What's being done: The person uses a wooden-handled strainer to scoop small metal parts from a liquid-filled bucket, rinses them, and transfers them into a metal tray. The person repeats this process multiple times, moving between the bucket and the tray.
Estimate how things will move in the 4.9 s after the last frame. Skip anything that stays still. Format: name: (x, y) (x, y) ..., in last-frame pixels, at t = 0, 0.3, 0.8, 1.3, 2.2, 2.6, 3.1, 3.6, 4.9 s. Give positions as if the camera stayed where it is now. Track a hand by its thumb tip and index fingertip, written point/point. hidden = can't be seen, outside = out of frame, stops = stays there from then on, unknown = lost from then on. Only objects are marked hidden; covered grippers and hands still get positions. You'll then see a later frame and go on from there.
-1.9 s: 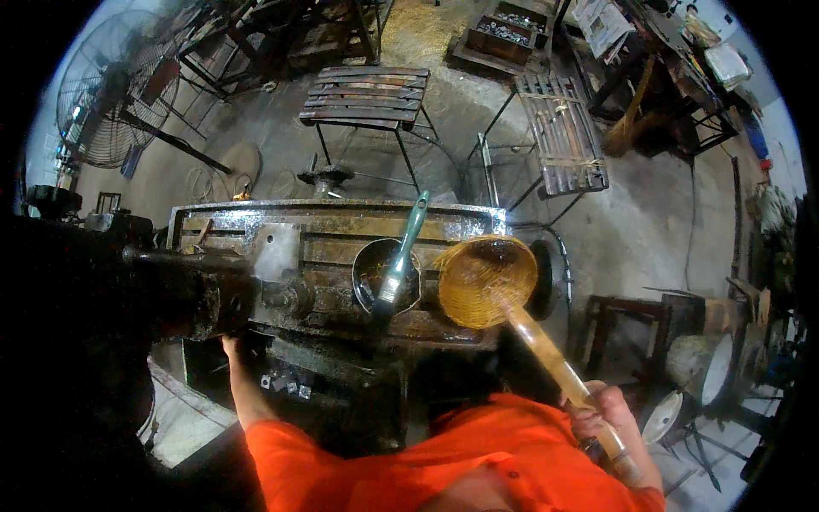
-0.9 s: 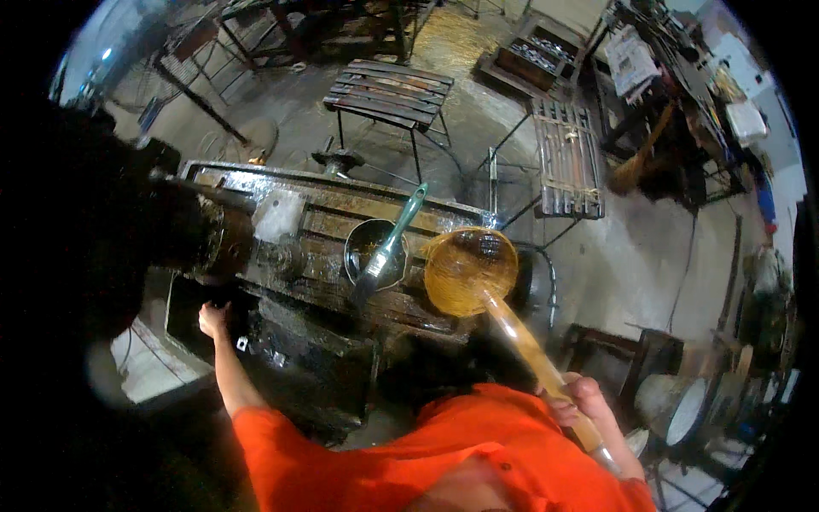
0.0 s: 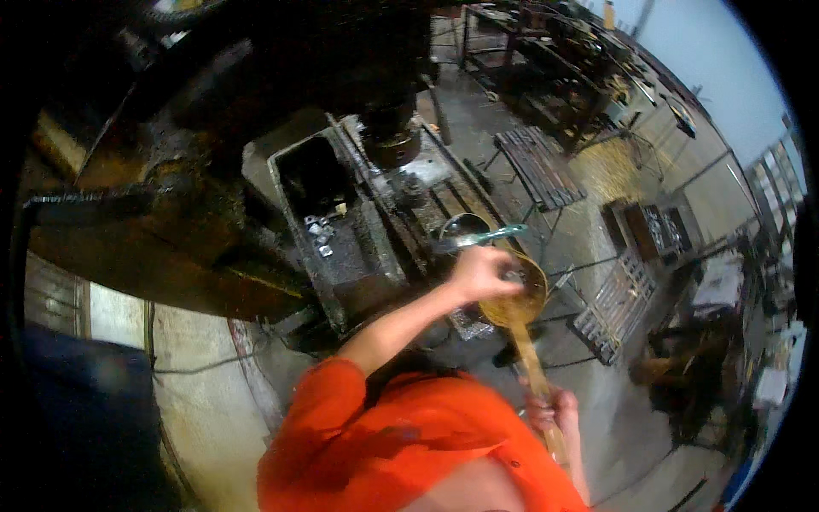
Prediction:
wooden-handled strainer: (520, 329) (518, 327) (511, 329) (504, 324) (504, 330) (504, 328) (506, 329) (515, 325) (522, 327)
left hand: (515, 280)/(510, 269) (385, 206)/(384, 202) (334, 219)/(328, 196) (326, 223)/(322, 197) (326, 223)/(330, 196) (328, 222)/(330, 196) (328, 220)/(327, 200) (332, 204)/(318, 189) (405, 213)/(415, 201)
right hand: (557, 389)/(527, 380) (564, 391)/(529, 387) (536, 408)/(510, 395) (518, 411)/(497, 393) (519, 415)/(490, 395) (519, 414)/(486, 395) (523, 416)/(486, 398) (540, 405)/(507, 387) (567, 382)/(537, 379)

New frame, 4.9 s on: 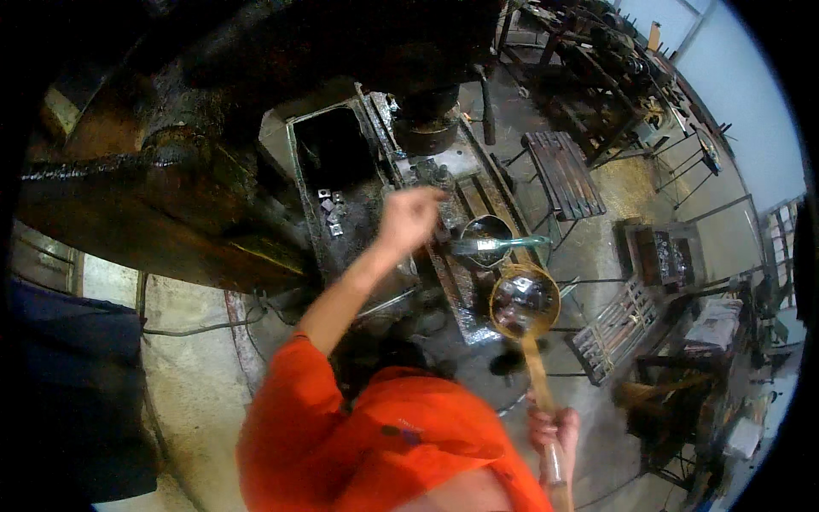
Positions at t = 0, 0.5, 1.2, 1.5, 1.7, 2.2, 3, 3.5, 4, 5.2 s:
handful of small metal parts: hidden hidden (317, 197) (319, 198) (325, 196) (324, 197) (349, 195) (514, 273) (527, 292) hidden
left hand: (430, 205)/(443, 194) (343, 210)/(333, 200) (336, 207)/(329, 190) (337, 214)/(337, 193) (342, 214)/(344, 191) (341, 209)/(342, 192) (360, 206)/(351, 179) (511, 291)/(533, 258) (512, 312)/(542, 294) (326, 243)/(333, 226)
right hand: (564, 404)/(535, 396) (553, 421)/(524, 409) (538, 428)/(516, 408) (544, 426)/(514, 409) (541, 427)/(510, 410) (536, 429)/(511, 409) (552, 412)/(519, 395) (554, 406)/(521, 390) (564, 401)/(531, 392) (546, 421)/(518, 398)

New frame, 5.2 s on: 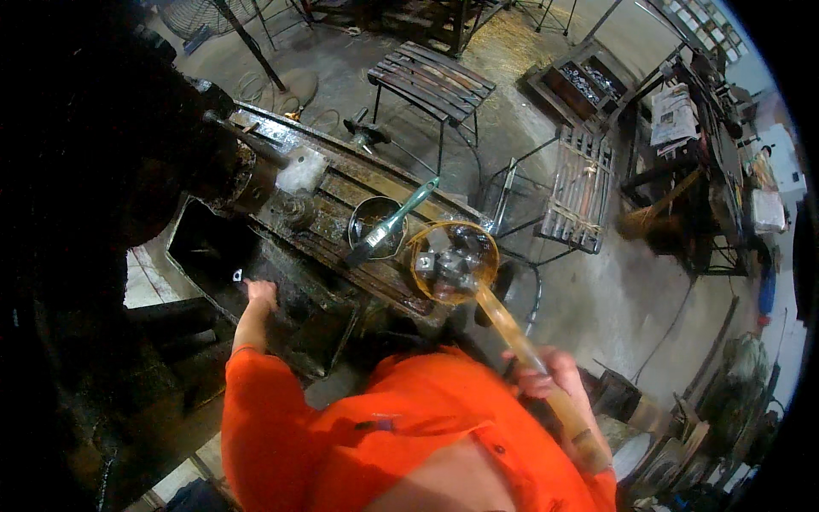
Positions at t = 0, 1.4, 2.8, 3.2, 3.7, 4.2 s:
wooden-handled strainer: (484, 296) (481, 298) (495, 311) (488, 297) (495, 288) (487, 299)
left hand: (273, 309)/(268, 290) (269, 281)/(261, 281) (501, 268)/(488, 261) (393, 243)/(391, 228) (257, 259)/(248, 254) (242, 267)/(236, 266)
right hand: (549, 362)/(510, 354) (547, 357)/(509, 353) (544, 340)/(508, 341) (552, 337)/(515, 339) (565, 330)/(530, 340) (576, 354)/(531, 358)

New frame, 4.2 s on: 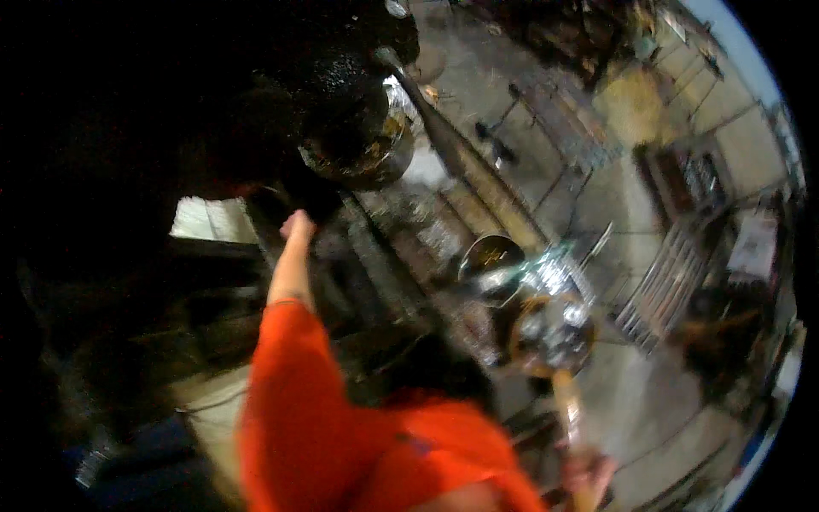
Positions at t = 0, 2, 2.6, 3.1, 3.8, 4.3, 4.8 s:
handful of small metal parts: hidden (505, 325) (568, 320) hidden hidden hidden hidden
left hand: (316, 229)/(310, 225) (507, 334)/(506, 304) (579, 350)/(583, 326) (354, 291)/(358, 280) (383, 277)/(381, 271) (351, 225)/(344, 207) (551, 376)/(565, 380)
right hand: (613, 459)/(573, 446) (587, 431)/(558, 422) (595, 432)/(569, 423) (607, 435)/(579, 419) (604, 439)/(578, 426) (597, 457)/(578, 445) (573, 456)/(556, 448)

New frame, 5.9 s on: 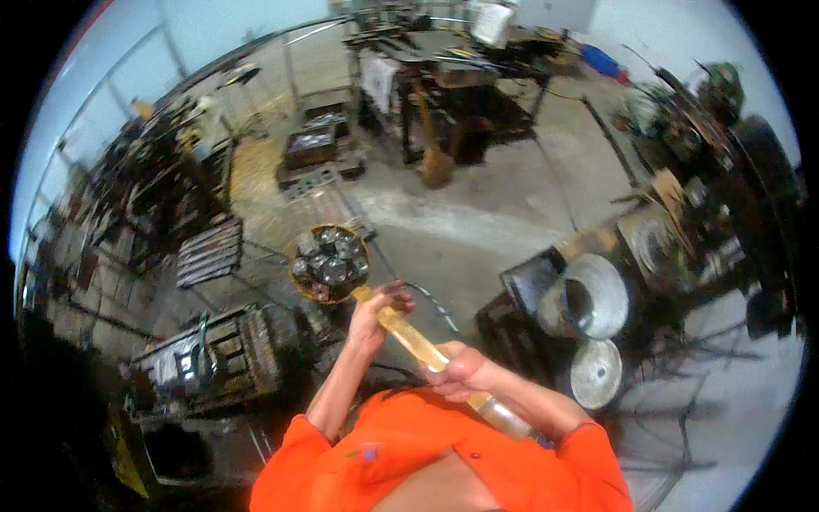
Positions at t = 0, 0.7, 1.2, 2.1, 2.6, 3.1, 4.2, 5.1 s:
wooden-handled strainer: (363, 296) (607, 307) (576, 322) (579, 337) (566, 325) (572, 329) (567, 336) (582, 338)
round metal bucket: (586, 298) (586, 298) (585, 307) (592, 314) (589, 315) (583, 314) (588, 315) (590, 313)
left hand: (391, 300)/(397, 285) (567, 296)/(567, 295) (585, 272)/(584, 267) (606, 283)/(610, 282) (605, 283)/(612, 282) (597, 279)/(602, 279) (605, 283)/(609, 283) (605, 283)/(610, 281)
right hand: (446, 380)/(428, 369) (595, 388)/(588, 373) (571, 358)/(563, 356) (572, 378)/(566, 375) (563, 364)/(557, 356) (562, 361)/(559, 356) (560, 365)/(557, 360) (585, 377)/(580, 376)

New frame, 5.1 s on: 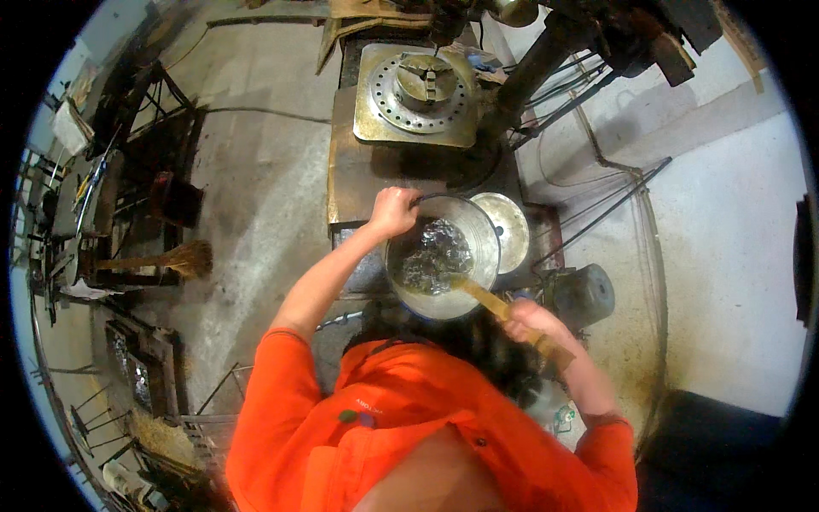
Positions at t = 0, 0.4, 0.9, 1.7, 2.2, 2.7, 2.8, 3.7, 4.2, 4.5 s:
wooden-handled strainer: (462, 284) (448, 299) (442, 289) (457, 284) (436, 302) (437, 296) (437, 295) (428, 283) (447, 281) (441, 289)
left hand: (417, 207)/(419, 196) (412, 204)/(417, 194) (405, 203)/(408, 191) (406, 208)/(408, 197) (405, 207)/(409, 194) (412, 205)/(414, 192) (411, 205)/(414, 192) (401, 201)/(400, 189) (403, 202)/(403, 190) (408, 202)/(407, 189)
right hand: (506, 313)/(503, 317) (482, 330)/(470, 331) (470, 321)/(461, 326) (496, 312)/(491, 316) (475, 323)/(462, 326) (468, 329)/(461, 330) (470, 329)/(463, 332) (488, 324)/(467, 326) (504, 324)/(487, 326) (485, 317)/(472, 319)

